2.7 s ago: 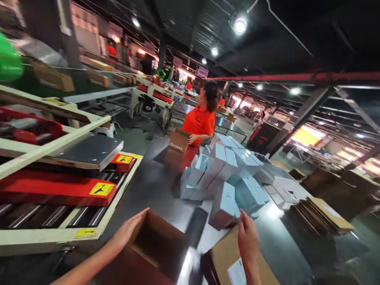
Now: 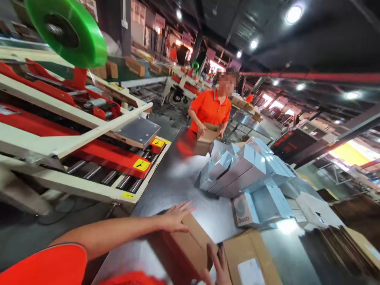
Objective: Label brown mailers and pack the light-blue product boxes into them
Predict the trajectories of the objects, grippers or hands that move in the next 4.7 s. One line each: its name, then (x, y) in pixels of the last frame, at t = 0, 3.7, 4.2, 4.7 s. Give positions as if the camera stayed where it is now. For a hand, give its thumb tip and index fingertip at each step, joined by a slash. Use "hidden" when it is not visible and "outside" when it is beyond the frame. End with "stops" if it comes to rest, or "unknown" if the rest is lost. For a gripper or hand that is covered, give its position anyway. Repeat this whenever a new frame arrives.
brown cardboard mailer: (249, 261) (189, 210) (187, 208) (191, 209)
light-blue product box: (245, 210) (245, 210) (250, 204) (251, 208)
left hand: (189, 229)/(196, 204) (161, 203)/(165, 194) (175, 184)/(174, 180) (179, 186)/(179, 181)

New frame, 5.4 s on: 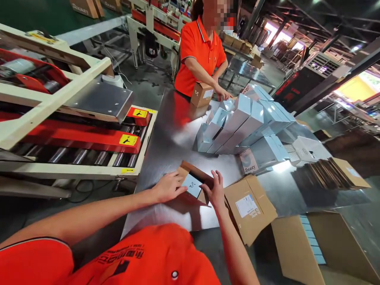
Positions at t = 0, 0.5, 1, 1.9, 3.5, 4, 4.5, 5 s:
brown cardboard mailer: (195, 184) (194, 182) (159, 131) hidden hidden hidden hidden hidden
brown cardboard mailer: (249, 207) (249, 207) (249, 207) (250, 200) (199, 175) (187, 176) (185, 173) (185, 177)
light-blue product box: (262, 152) (262, 152) (262, 152) (262, 152) (262, 152) (262, 152) (268, 165) (240, 164)
left hand: (186, 186)/(187, 184) (189, 175)/(190, 157) (164, 173)/(165, 170) unknown
right hand: (204, 186)/(211, 173) (202, 198)/(209, 185) (168, 141)/(172, 128) (243, 228)/(250, 228) (201, 179)/(200, 171) (267, 157)/(279, 154) (273, 179)/(284, 178) (253, 189)/(256, 181)

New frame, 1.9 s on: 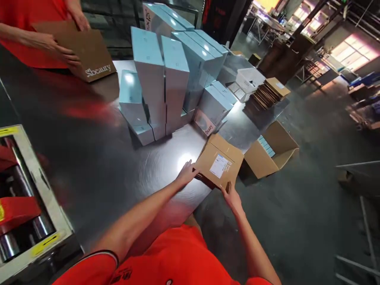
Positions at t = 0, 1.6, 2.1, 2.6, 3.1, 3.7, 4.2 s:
brown cardboard mailer: (219, 162) (130, 210) (113, 223) (112, 216) (115, 222) (123, 223) (125, 218)
light-blue product box: (213, 104) (213, 104) (213, 104) (221, 122) (191, 144) (132, 203) hidden
right hand: (223, 188)/(228, 182) (152, 192)/(145, 184) (216, 115)/(226, 105) (229, 135)/(238, 127) (213, 166)/(214, 152) (167, 197)/(163, 173) (166, 197)/(153, 189)

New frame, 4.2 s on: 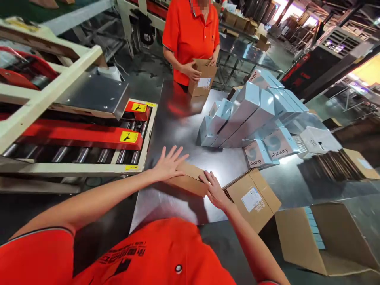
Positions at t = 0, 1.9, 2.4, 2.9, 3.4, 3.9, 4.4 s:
brown cardboard mailer: (252, 200) (219, 190) (190, 181) (175, 191) (170, 174) (169, 174) (171, 184)
light-blue product box: (247, 103) (247, 103) (247, 103) (247, 103) (247, 103) (232, 100) (181, 162)
right hand: (206, 189)/(201, 177) (256, 173)/(264, 164) (201, 185)/(204, 174) (208, 171)/(205, 172) (211, 147)/(207, 139) (230, 103)/(240, 93) (202, 182)/(201, 163)

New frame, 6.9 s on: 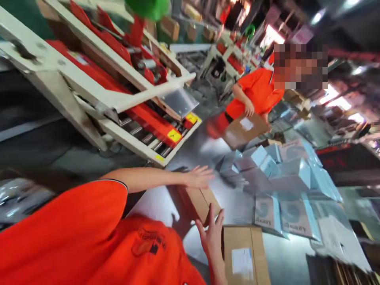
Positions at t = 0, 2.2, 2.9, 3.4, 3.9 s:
brown cardboard mailer: (245, 256) (217, 211) (200, 203) (201, 187) (189, 188)
right hand: (199, 220)/(210, 207) (243, 209)/(255, 208) (211, 229)/(213, 217) (214, 201)/(213, 192) (293, 170)/(307, 174)

